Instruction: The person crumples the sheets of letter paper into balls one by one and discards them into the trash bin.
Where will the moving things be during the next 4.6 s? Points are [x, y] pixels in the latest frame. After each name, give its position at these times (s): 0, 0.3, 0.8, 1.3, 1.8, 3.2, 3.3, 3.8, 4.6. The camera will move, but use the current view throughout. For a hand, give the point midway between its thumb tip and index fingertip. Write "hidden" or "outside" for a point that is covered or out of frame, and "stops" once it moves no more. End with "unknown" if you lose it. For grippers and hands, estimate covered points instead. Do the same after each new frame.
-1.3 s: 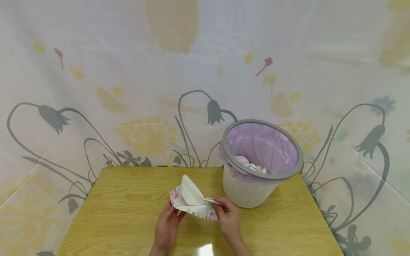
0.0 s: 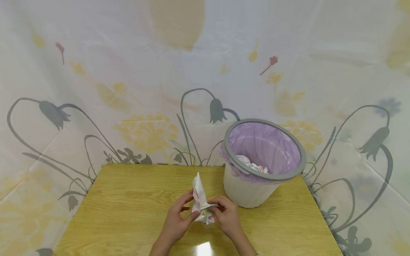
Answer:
right hand: [209, 205] [210, 206] [210, 204] [209, 196] [212, 189] [212, 194] [211, 195] [209, 198] [209, 201]

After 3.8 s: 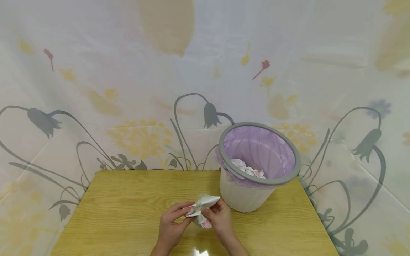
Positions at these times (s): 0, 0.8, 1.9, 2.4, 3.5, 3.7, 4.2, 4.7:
right hand: [205, 203] [204, 207] [202, 208] [202, 211] [206, 210] [205, 210] [204, 205] [203, 205]

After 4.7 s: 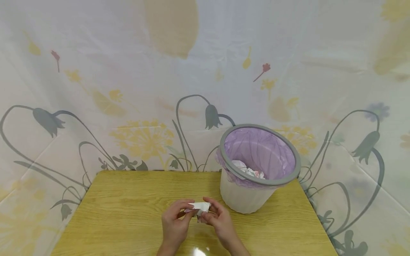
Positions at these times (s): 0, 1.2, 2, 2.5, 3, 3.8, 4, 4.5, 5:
floral letter paper: [200, 209] [208, 217] [210, 214] [207, 213] [207, 210] [204, 210] [205, 210] [205, 209] [205, 205]
left hand: [197, 207] [204, 217] [208, 215] [206, 208] [207, 212] [203, 213] [203, 213] [205, 213] [204, 206]

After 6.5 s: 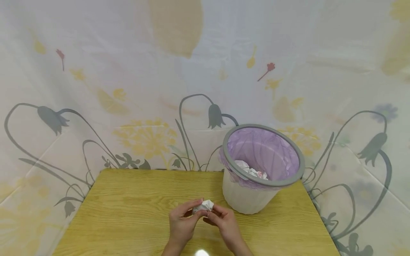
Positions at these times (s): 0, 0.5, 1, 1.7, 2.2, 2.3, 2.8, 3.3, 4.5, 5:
floral letter paper: [204, 207] [207, 209] [207, 209] [205, 209] [203, 208] [203, 208] [202, 209] [202, 210] [202, 192] [210, 165]
left hand: [206, 206] [208, 209] [208, 208] [208, 207] [205, 206] [205, 206] [203, 207] [203, 207] [203, 189] [212, 163]
right hand: [207, 207] [210, 208] [210, 208] [228, 206] [264, 200] [272, 198] [307, 180] [312, 162] [300, 160] [300, 160]

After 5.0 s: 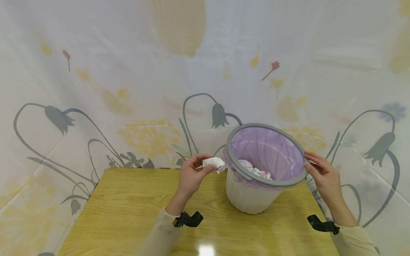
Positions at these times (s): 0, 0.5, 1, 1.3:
floral letter paper: [214, 164] [233, 154] [250, 147] [258, 143]
left hand: [215, 162] [234, 151] [253, 144] [262, 141]

